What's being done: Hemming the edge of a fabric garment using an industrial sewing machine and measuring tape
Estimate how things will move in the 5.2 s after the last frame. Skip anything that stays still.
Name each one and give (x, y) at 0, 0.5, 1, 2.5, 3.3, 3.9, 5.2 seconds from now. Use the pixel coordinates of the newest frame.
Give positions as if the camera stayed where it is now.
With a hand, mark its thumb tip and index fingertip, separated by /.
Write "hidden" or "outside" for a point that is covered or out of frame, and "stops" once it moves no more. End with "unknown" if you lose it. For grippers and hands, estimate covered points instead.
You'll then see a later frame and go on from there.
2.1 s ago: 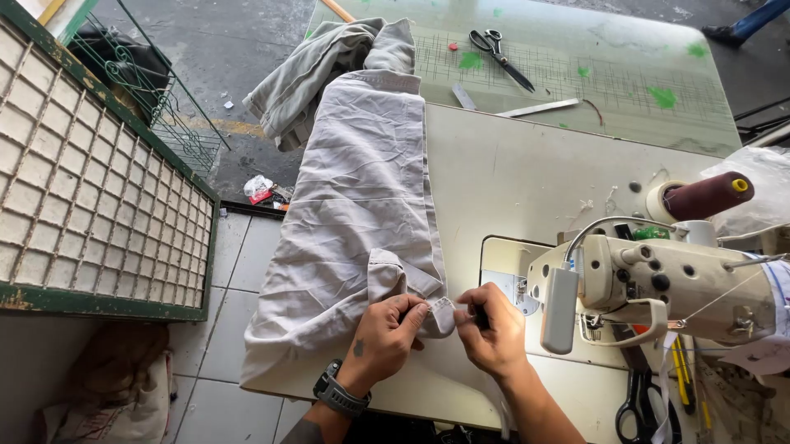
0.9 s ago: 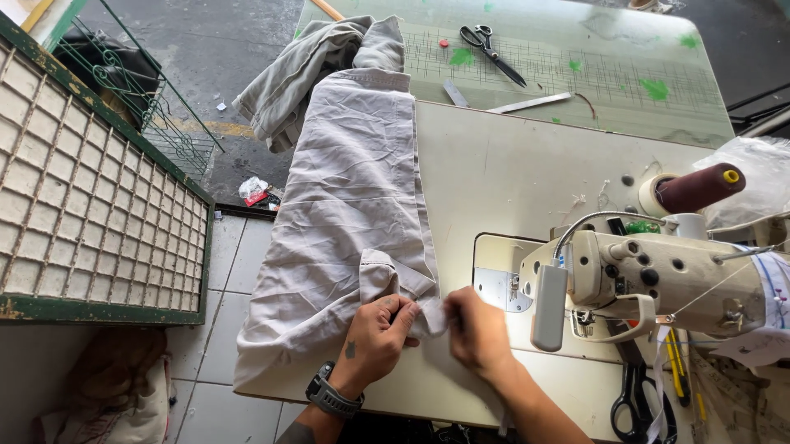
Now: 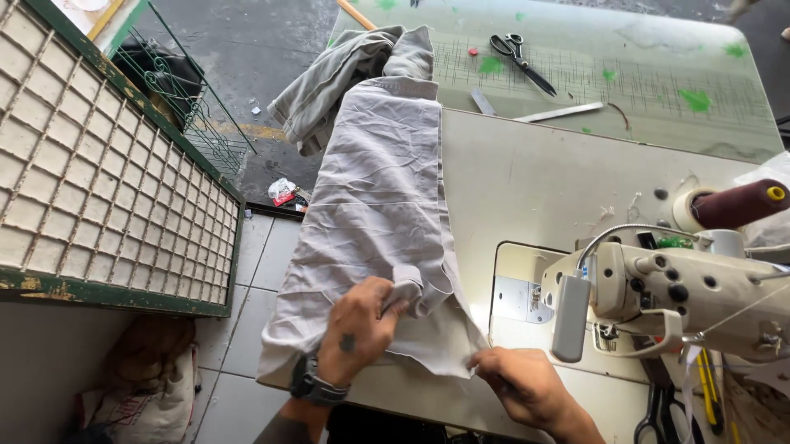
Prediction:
small black thread snips: hidden (493, 400) (500, 399) (462, 327) (442, 315) (439, 317) (457, 321)
left hand: (403, 303)/(390, 307) (445, 346)/(444, 342) (427, 324)/(429, 338) (425, 329)/(397, 332) (428, 323)/(417, 323) (428, 325)/(408, 327) (432, 322)/(433, 319)
right hand: (485, 372)/(481, 376) (486, 394)/(473, 369) (479, 379)/(475, 367) (447, 320)/(442, 311) (448, 321)/(449, 314) (446, 322)/(443, 312) (443, 321)/(442, 320)

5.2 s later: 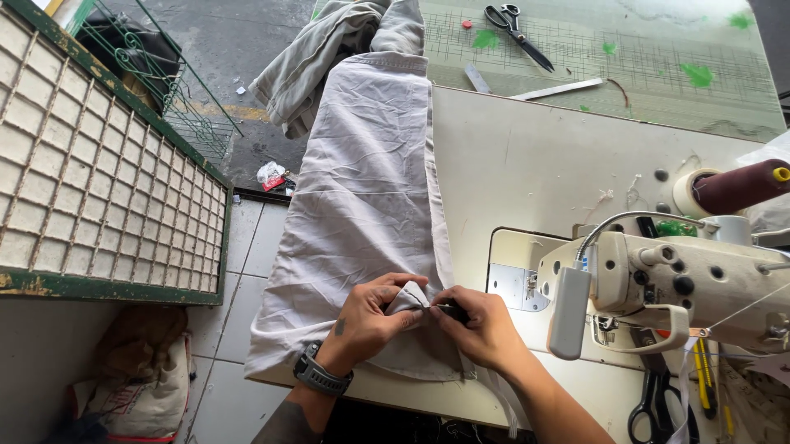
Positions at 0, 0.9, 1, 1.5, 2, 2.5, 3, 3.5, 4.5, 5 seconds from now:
small black thread snips: (449, 311) (433, 305) (433, 304) (432, 304) (427, 303) (426, 303) (426, 304) (424, 301) (421, 293) (445, 297)
left hand: (423, 313)/(424, 311) (417, 305)/(404, 312) (417, 306)/(407, 310) (416, 306)/(402, 312) (419, 306)/(401, 314) (419, 307)/(407, 312) (420, 307)/(403, 315) (419, 307)/(403, 314) (419, 309)/(381, 308) (411, 295)/(404, 300)
right hand: (434, 312)/(433, 311) (441, 312)/(441, 306) (445, 312)/(444, 307) (445, 311)/(443, 307) (437, 307)/(435, 300) (438, 304)/(435, 302) (437, 304)/(435, 300) (433, 301)/(432, 294) (438, 297)/(431, 287) (430, 300)/(423, 292)

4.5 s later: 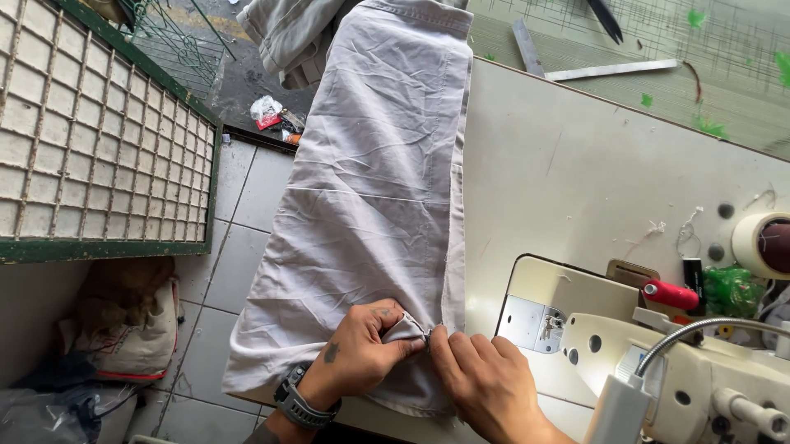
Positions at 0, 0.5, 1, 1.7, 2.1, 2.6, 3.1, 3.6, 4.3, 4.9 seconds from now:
light grey fabric garment: (373, 210) (374, 209) (373, 208) (372, 207) (375, 214) (378, 215) (377, 209) (378, 213) (400, 243) (385, 302)
small black thread snips: (428, 337) (454, 340) (449, 338) (461, 329) (458, 333) (450, 338) (445, 335) (444, 335) (493, 389) (527, 440)
left hand: (422, 343)/(380, 342) (417, 337)/(408, 343) (417, 338)/(407, 344) (426, 334)/(411, 340) (430, 342)/(405, 351) (429, 337)/(391, 336) (428, 334)/(388, 335) (428, 337)/(395, 341) (455, 377)/(444, 377) (500, 416)/(472, 418)
right hand: (448, 346)/(441, 330) (437, 341)/(430, 331) (432, 335)/(435, 337) (443, 322)/(442, 325) (438, 329)/(437, 339) (453, 345)/(456, 336) (452, 345)/(453, 336) (449, 346)/(455, 338) (462, 388)/(470, 364) (519, 431)/(518, 426)

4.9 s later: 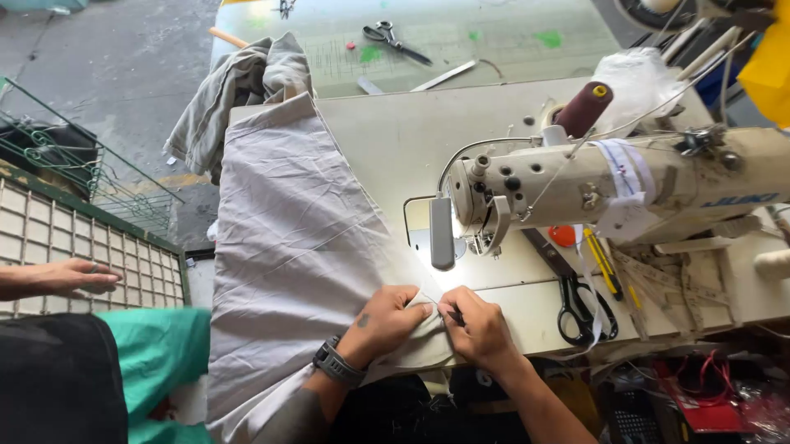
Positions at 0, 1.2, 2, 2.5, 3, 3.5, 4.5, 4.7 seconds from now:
light grey fabric garment: (302, 253) (295, 239) (296, 233) stops
small black thread snips: (454, 316) (454, 292) (461, 302) (445, 289) (431, 285) (452, 293) stops
left hand: (428, 308)/(405, 315) (417, 287)/(417, 294) (418, 288)/(392, 289) (419, 280)/(388, 288) (419, 285)/(385, 285) (420, 285)/(396, 290) (420, 283)/(419, 291) (417, 280)/(411, 289)
right hand: (443, 309)/(446, 311) (439, 292)/(439, 301) (440, 297)/(447, 306) (440, 294)/(451, 287) (432, 289)/(435, 285) (427, 293)/(429, 288) (433, 283)/(435, 285) (432, 288)/(436, 275)

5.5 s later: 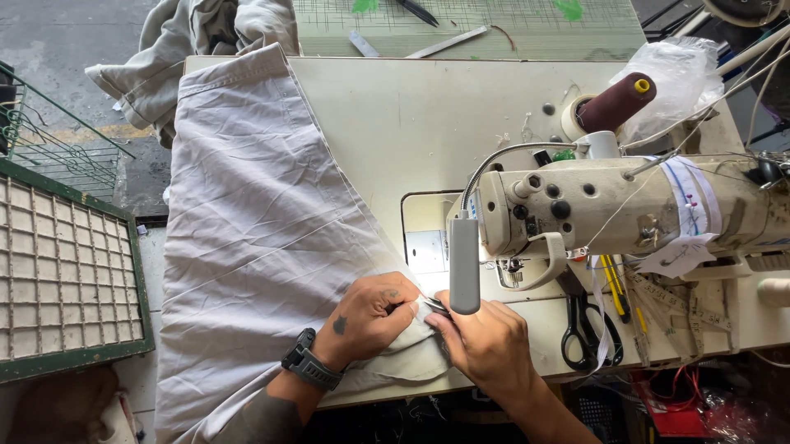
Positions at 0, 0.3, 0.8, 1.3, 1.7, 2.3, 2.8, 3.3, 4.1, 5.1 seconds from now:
small black thread snips: (437, 306) (433, 304) (428, 309) (436, 310) (442, 311) (451, 313) (453, 308) (446, 309) (439, 313) (431, 319)
left hand: (413, 302)/(396, 317) (415, 302)/(399, 317) (416, 303)/(393, 318) (412, 305)/(390, 318) (416, 301)/(391, 317) (419, 308)/(422, 312) (421, 311)/(422, 318) (420, 307)/(417, 317) stops
right hand: (431, 316)/(439, 300) (435, 312)/(436, 301) (429, 309)/(432, 305) (463, 304)/(454, 326) (464, 295)/(456, 320) (435, 306)/(437, 301) (439, 302)/(434, 303) (437, 312)/(436, 307) (439, 318)/(443, 305) (460, 312)/(451, 329)

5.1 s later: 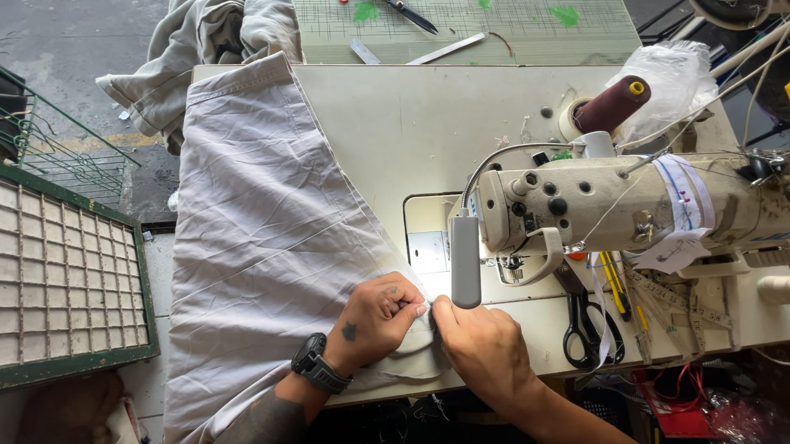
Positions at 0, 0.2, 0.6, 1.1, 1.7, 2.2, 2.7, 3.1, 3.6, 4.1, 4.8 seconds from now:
small black thread snips: (433, 316) (441, 316) (457, 317) (439, 316) hidden hidden (449, 305) (442, 305) (432, 305) (431, 307) hidden
right hand: (461, 309)/(454, 326) (463, 309)/(456, 330) (428, 317)/(437, 299) (435, 325)/(434, 303) (433, 297)/(433, 306) (434, 299)/(431, 303) (431, 304)/(429, 303) (439, 307)/(447, 281) (438, 311)/(438, 305) (448, 310)/(438, 305) (455, 302)/(440, 292)

